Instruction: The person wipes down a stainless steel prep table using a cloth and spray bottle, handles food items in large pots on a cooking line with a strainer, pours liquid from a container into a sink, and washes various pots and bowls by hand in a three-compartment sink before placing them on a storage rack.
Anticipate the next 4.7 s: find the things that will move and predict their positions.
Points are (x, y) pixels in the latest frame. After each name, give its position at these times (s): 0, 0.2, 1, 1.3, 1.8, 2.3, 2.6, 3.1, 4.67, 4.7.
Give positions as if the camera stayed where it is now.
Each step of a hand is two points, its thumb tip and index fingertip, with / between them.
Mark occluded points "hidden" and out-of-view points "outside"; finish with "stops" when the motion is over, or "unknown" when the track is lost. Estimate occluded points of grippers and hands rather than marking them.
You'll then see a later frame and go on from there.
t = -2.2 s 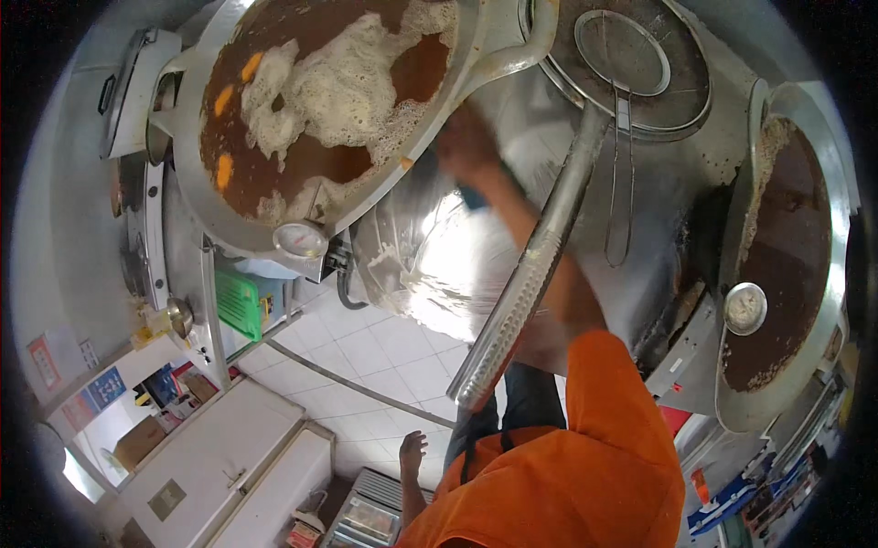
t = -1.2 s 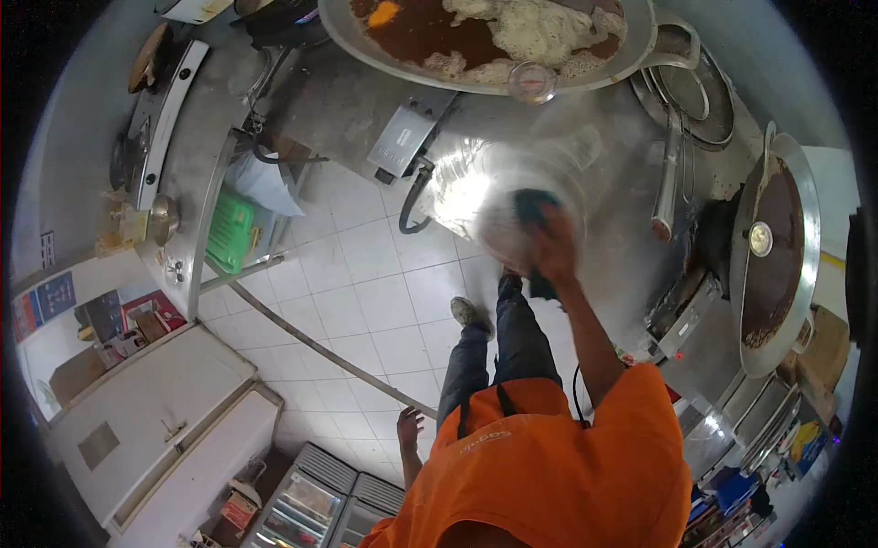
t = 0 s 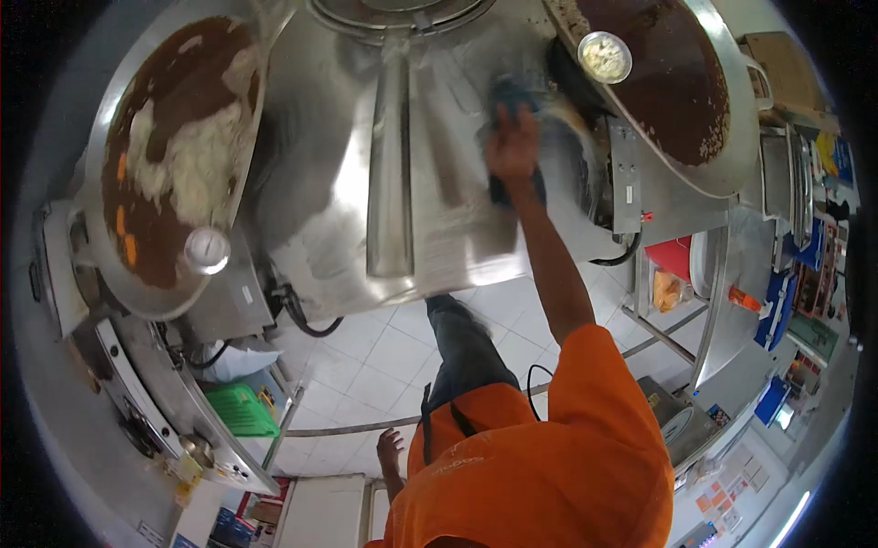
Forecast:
dark teal cloth: (513, 130) (532, 76) (392, 176) (389, 248) (403, 315) (340, 408) (305, 406) (226, 219) (343, 321) (366, 321)
left hand: (394, 433)/(394, 427) (368, 417)/(367, 408) (348, 422)/(348, 414) (339, 425)/(336, 418) (167, 361)/(164, 355) (119, 208)/(116, 197) (124, 204)/(116, 192) (121, 321)/(114, 307) (237, 404)/(233, 396) (246, 408)/(242, 401)
right hand: (506, 128)/(511, 107) (503, 77)/(511, 57) (326, 179)/(320, 166) (381, 265)/(365, 260) (411, 309)/(411, 290) (342, 414)/(356, 396) (306, 413)/(319, 398) (222, 212)/(216, 193) (339, 318)/(342, 301) (371, 302)/(379, 283)

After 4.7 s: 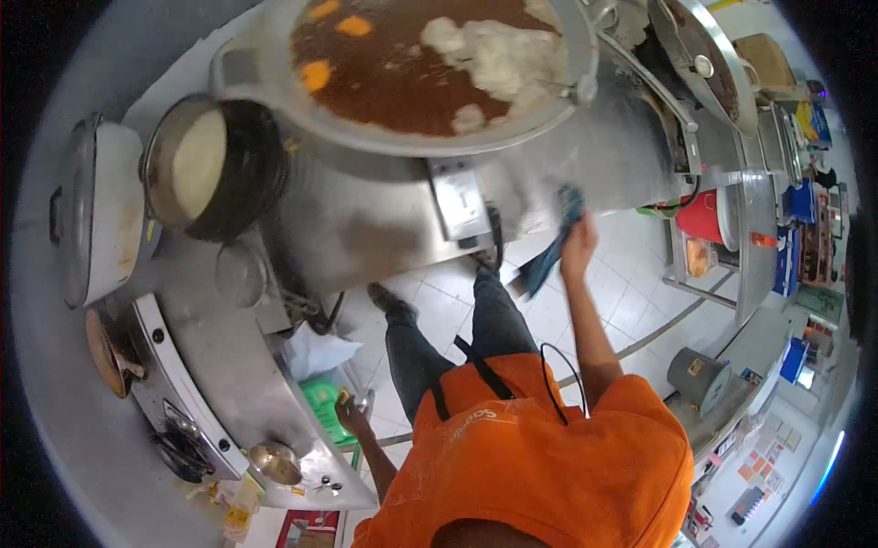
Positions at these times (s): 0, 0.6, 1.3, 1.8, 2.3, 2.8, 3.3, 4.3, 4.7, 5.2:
dark teal cloth: (553, 244) (535, 165) (561, 209) (641, 169) (632, 103) (642, 165) (701, 235) (683, 201) (692, 152) (698, 174)
steel gas burner with red valve: (679, 140) (679, 140) (679, 140) (679, 140) (679, 140) (679, 140) (679, 134) (660, 140) (663, 142) (693, 150)
left hand: (349, 401)/(341, 394) (454, 400)/(449, 392) (491, 409)/(483, 403) (522, 397)/(517, 389) (584, 378)/(580, 373) (628, 292)/(618, 287) (692, 167)/(678, 143) (653, 171)/(641, 139) (658, 170)/(643, 141) (679, 175)/(672, 168)
right hand: (564, 222)/(564, 208) (493, 165)/(481, 160) (559, 216)/(549, 207) (639, 168)/(648, 156) (618, 94)/(615, 82) (630, 170)/(621, 166) (707, 240)/(705, 230) (678, 208)/(673, 209) (694, 141)/(691, 131) (698, 188)/(694, 183)

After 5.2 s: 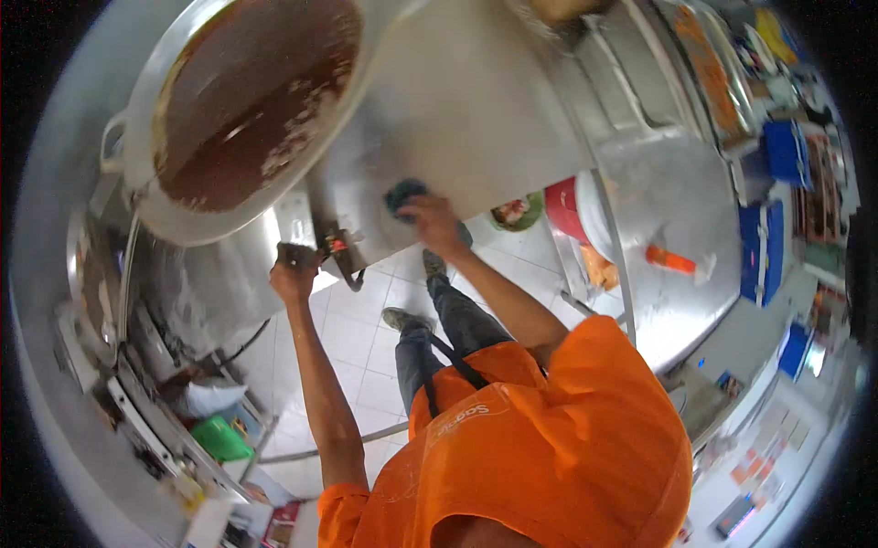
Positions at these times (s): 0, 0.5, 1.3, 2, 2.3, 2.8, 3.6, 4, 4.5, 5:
dark teal cloth: (416, 205) (564, 311) (683, 311) (665, 162) (617, 177) (640, 184) (718, 305) (705, 264) (639, 341) (677, 236)
orange spray bottle: (676, 262) (676, 262) (676, 262) (627, 302) (611, 314) (585, 356) (525, 443) (547, 441) (623, 421) (633, 427)
steel gas burner with red valve: (298, 222) (300, 206) (321, 213) stops
left hand: (319, 252)/(299, 253) (333, 236)/(303, 237) (674, 282)/(678, 240) (631, 292)/(626, 275) (614, 302)/(608, 286) (587, 349)/(579, 334) (522, 434)/(513, 426) (547, 436)/(534, 431) (621, 418)/(608, 419) (629, 423)/(618, 425)
right hand: (415, 230)/(400, 229) (579, 316)/(581, 303) (690, 300)/(698, 303) (650, 143)/(655, 128) (601, 180)/(596, 169) (624, 194)/(618, 189) (719, 317)/(724, 307) (695, 258)/(705, 252) (646, 334)/(645, 335) (677, 260)/(677, 253)

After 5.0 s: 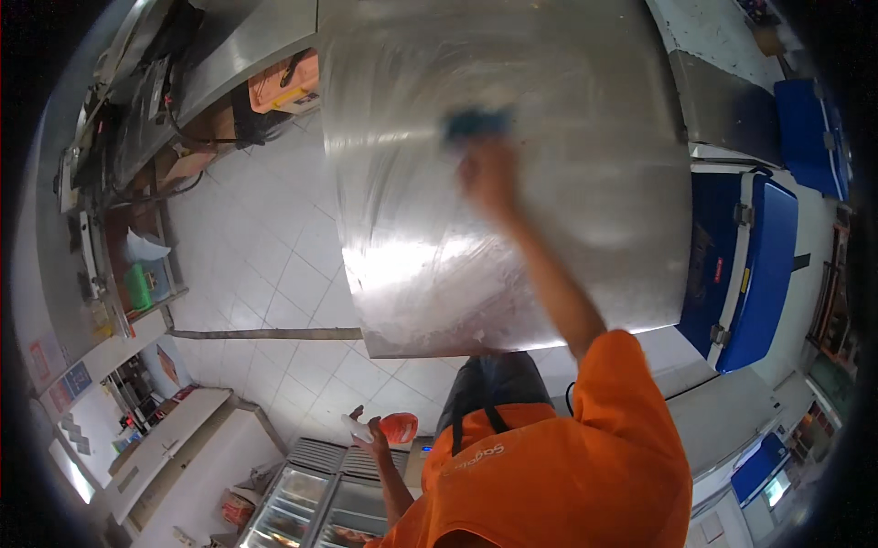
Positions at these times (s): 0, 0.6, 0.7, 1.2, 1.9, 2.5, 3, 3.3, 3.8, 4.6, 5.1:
dark teal cloth: (476, 127) (424, 295) (471, 313) (555, 275) (563, 281) hidden hidden hidden hidden hidden hidden
orange spray bottle: (388, 429) (407, 441) (408, 443) (352, 404) (386, 330) hidden hidden hidden hidden hidden hidden
left hand: (376, 416)/(361, 407) (398, 436)/(387, 425) (397, 437)/(386, 427) (355, 392)/(343, 381) (383, 337)/(359, 303) (182, 342)/(180, 338) (259, 405)/(263, 405) (231, 382)/(236, 383) (160, 391)/(161, 391) (161, 395)/(163, 394) (148, 390)/(149, 389)
right hand: (481, 173)/(478, 159) (455, 314)/(445, 308) (496, 334)/(482, 330) (545, 294)/(562, 274) (557, 304)/(575, 294) (356, 247)/(361, 244) (159, 274)/(161, 272) (144, 315)/(145, 314) (139, 348)/(140, 347) (134, 344)/(136, 344) (96, 350)/(98, 348)

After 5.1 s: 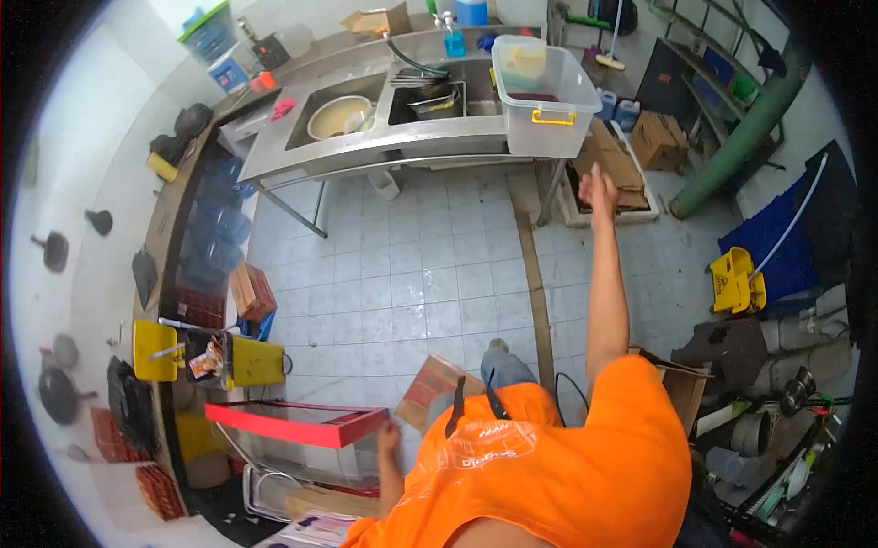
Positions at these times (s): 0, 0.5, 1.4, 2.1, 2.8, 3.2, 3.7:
clear plastic bin with yellow handles: (545, 99) (544, 98) (444, 40) (443, 51) (532, 90) (628, 211) (591, 247)
left hand: (392, 423)/(396, 425) (375, 315)/(376, 322) (357, 210)/(362, 214) (356, 209)/(361, 212) (363, 208)/(367, 212) (372, 218)/(372, 225) (376, 226)/(374, 231)
right hand: (601, 172)/(593, 178) (584, 126)/(600, 142) (453, 63)/(459, 45) (432, 78)/(434, 62) (563, 127)/(594, 132) (592, 258)/(600, 264) (578, 265)/(574, 266)

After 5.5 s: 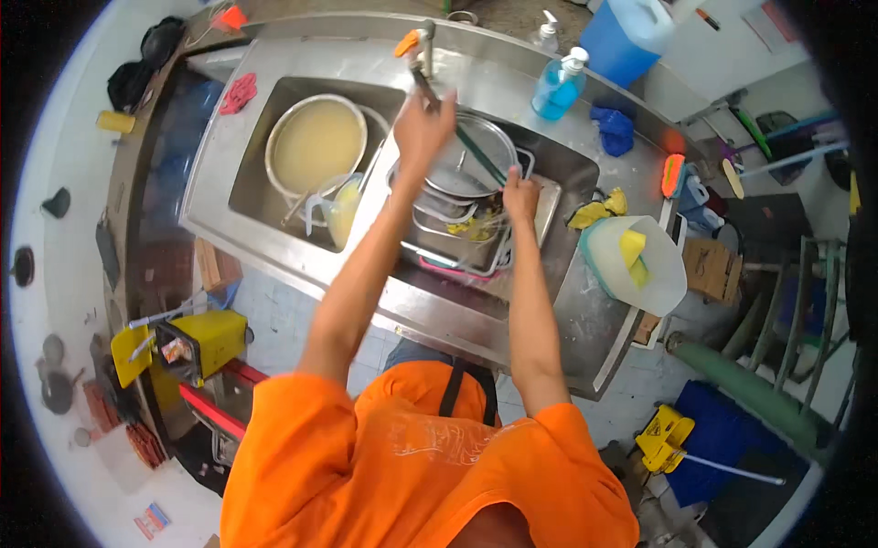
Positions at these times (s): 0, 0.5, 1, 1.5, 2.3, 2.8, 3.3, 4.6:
green faucet hose: (468, 140) (439, 132) stops
orange tap handle: (407, 42) (407, 42) (407, 42) (407, 42) (407, 42) (407, 42) (407, 42) (367, 40)
left hand: (448, 98)/(432, 105) (488, 194)/(503, 191) (495, 197)/(494, 192) (532, 236)/(537, 236) (523, 229)/(528, 219) (519, 199)/(530, 203) (518, 213)/(527, 206) (363, 51)/(382, 43)
right hand: (505, 165)/(502, 187) (497, 174)/(495, 187) (588, 233)/(582, 237) (609, 256)/(612, 247) (510, 219)/(519, 207) (518, 207)/(511, 211) (522, 204)/(511, 210) (485, 305)/(483, 298)

